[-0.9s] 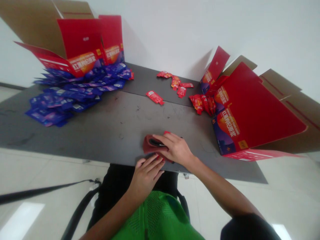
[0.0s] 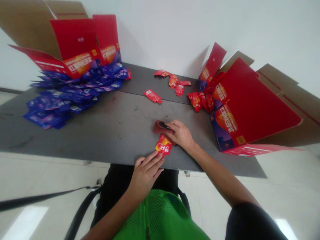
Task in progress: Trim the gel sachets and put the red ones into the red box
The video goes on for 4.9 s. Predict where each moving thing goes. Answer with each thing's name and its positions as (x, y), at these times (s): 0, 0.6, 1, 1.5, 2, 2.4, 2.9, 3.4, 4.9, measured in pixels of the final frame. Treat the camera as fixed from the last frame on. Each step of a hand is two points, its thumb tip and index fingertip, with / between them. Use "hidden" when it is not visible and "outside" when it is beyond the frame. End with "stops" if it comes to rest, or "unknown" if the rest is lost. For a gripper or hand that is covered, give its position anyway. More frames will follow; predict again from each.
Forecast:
brown cloth wrapped around a black tool: (162, 127) (180, 117) (179, 122) (181, 127) (182, 131) (178, 124) (178, 123) (182, 121) (158, 129)
red gel sachet: (164, 145) (168, 140) (163, 130) (195, 102) (200, 99) hidden hidden hidden hidden
red gel sachet: (153, 97) (153, 97) (153, 97) (153, 97) (153, 97) (153, 97) (155, 99) (166, 129) (159, 142)
left hand: (162, 168)/(165, 161) (175, 150)/(169, 137) (159, 132)/(161, 122) (198, 99)/(197, 100) (203, 102)/(203, 96) (190, 95)/(190, 92) (163, 103)/(160, 98) (164, 140)/(171, 135) (158, 167)/(161, 158)
right hand: (165, 132)/(163, 125) (183, 118)/(182, 113) (180, 122)/(178, 117) (179, 123)/(178, 120) (181, 123)/(179, 122) (179, 123)/(176, 118) (179, 123)/(176, 118) (184, 121)/(182, 114) (161, 132)/(158, 125)

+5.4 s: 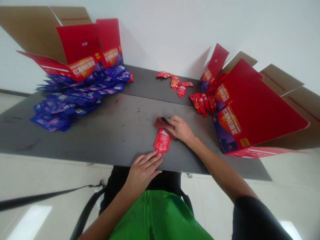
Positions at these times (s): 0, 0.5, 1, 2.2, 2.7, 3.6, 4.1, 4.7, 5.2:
brown cloth wrapped around a black tool: (163, 125) (160, 123) (158, 126) (165, 120) (179, 117) (181, 124) (184, 131) (179, 124) (180, 123)
red gel sachet: (162, 141) (162, 141) (162, 141) (163, 139) (168, 139) (200, 99) (207, 100) hidden hidden
left hand: (161, 170)/(164, 161) (161, 170)/(163, 160) (162, 170)/(163, 160) (162, 170)/(163, 161) (172, 152)/(166, 137) (197, 98)/(196, 100) (208, 103)/(207, 101) (186, 89)/(184, 89) (148, 86)/(141, 79)
right hand: (166, 128)/(163, 121) (163, 127)/(160, 120) (161, 130)/(159, 122) (167, 124)/(165, 118) (182, 118)/(180, 112) (180, 122)/(180, 119) (183, 123)/(182, 121) (181, 123)/(178, 117) (181, 123)/(177, 117)

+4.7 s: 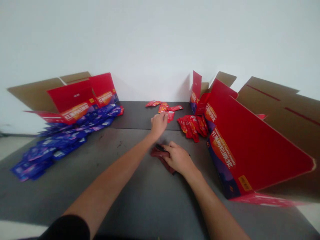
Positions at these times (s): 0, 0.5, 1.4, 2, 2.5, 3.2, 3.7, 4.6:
brown cloth wrapped around a black tool: (162, 155) (162, 154) (161, 153) (160, 153) (160, 154) (160, 154) (160, 153) (168, 151)
red gel sachet: (121, 111) (121, 111) (122, 111) (122, 109) hidden hidden (135, 111) (142, 179)
left hand: (167, 115)/(167, 115) (134, 117)/(129, 111) (130, 114)/(128, 115) (129, 113)/(126, 112) unknown
right hand: (162, 155)/(160, 147) (163, 154)/(160, 148) (165, 155)/(160, 148) (165, 155)/(160, 148) (165, 156)/(159, 148) (165, 156)/(160, 149) (165, 154)/(160, 147) (168, 151)/(167, 144)

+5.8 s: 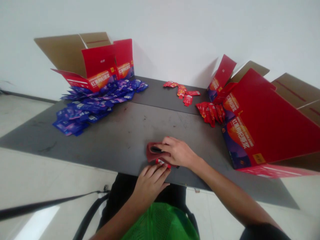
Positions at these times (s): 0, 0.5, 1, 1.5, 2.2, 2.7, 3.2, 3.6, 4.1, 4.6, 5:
brown cloth wrapped around a black tool: (155, 151) (151, 159) (152, 159) (150, 161) (154, 159) (176, 123) (179, 127) (180, 128) (179, 129) (179, 129) (151, 153)
red gel sachet: (163, 163) (166, 149) (166, 149) (166, 148) (165, 149) (166, 152) (165, 154) (173, 144) (160, 156) (159, 155) (157, 165)
left hand: (168, 183)/(170, 170) (168, 182)/(169, 171) (168, 182)/(169, 172) (168, 182)/(168, 173) (168, 181)/(167, 173) (166, 168)/(169, 160) (171, 144)/(166, 139) (179, 143)/(180, 137) (161, 177)/(165, 179) (163, 185)/(165, 171) (155, 184)/(162, 177)
right hand: (161, 151)/(156, 144) (159, 157)/(153, 150) (160, 157)/(155, 149) (158, 159)/(153, 152) (159, 160)/(155, 153) (179, 126)/(177, 119) (182, 128)/(180, 122) (182, 128)/(178, 123) (181, 129)/(179, 123) (181, 129)/(179, 122) (159, 154)/(154, 146)

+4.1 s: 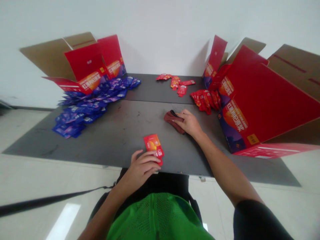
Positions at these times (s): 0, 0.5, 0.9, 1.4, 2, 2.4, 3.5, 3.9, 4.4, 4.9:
brown cloth wrapped around a black tool: (173, 120) (173, 120) (144, 145) (142, 147) (142, 153) (140, 155) (147, 148) (142, 153) (147, 140) (170, 120)
red gel sachet: (154, 147) (154, 147) (152, 156) (151, 158) (155, 146) (157, 144) (151, 157) (156, 143) (153, 154) (156, 149)
left hand: (156, 167)/(161, 169) (159, 174)/(160, 161) (151, 173)/(157, 166) (149, 173)/(156, 169) (149, 172)/(154, 169) (149, 172)/(154, 169) (150, 172)/(154, 170) (150, 172)/(154, 169) (150, 172)/(154, 170) (153, 168)/(155, 158)
right hand: (174, 120)/(172, 114) (174, 119)/(172, 113) (152, 146)/(147, 138) (151, 148)/(146, 140) (149, 154)/(144, 146) (148, 154)/(143, 146) (152, 150)/(147, 142) (150, 153)/(146, 145) (153, 145)/(150, 137) (172, 121)/(171, 115)

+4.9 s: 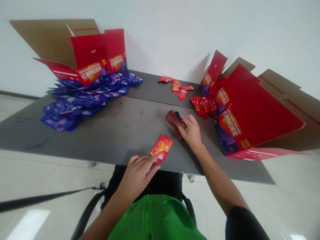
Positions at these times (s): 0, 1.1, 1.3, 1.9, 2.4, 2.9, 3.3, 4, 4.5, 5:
brown cloth wrapped around a black tool: (174, 121) (180, 131) (180, 134) (175, 122) (174, 123) (172, 123) (174, 122) (179, 123) (189, 120) (180, 123)
red gel sachet: (162, 148) (202, 103) (209, 104) (207, 103) hidden hidden hidden hidden hidden hidden
red gel sachet: (182, 95) (182, 95) (182, 95) (182, 95) (182, 95) (182, 95) (182, 95) (178, 99) (168, 129) (164, 141)
left hand: (159, 166)/(160, 157) (206, 99)/(203, 102) (215, 99)/(210, 101) (208, 105)/(207, 99) (207, 110)/(208, 106) (206, 107)/(205, 105) (183, 94)/(181, 91) (179, 108)/(180, 107) (174, 149)/(173, 138) (168, 172)/(167, 155)
right hand: (177, 123)/(176, 116) (178, 125)/(177, 122) (179, 126)/(177, 123) (177, 126)/(175, 120) (177, 126)/(174, 119) (177, 126)/(174, 120) (176, 123)/(174, 117) (181, 123)/(177, 119) (192, 119)/(191, 115) (182, 127)/(181, 120)

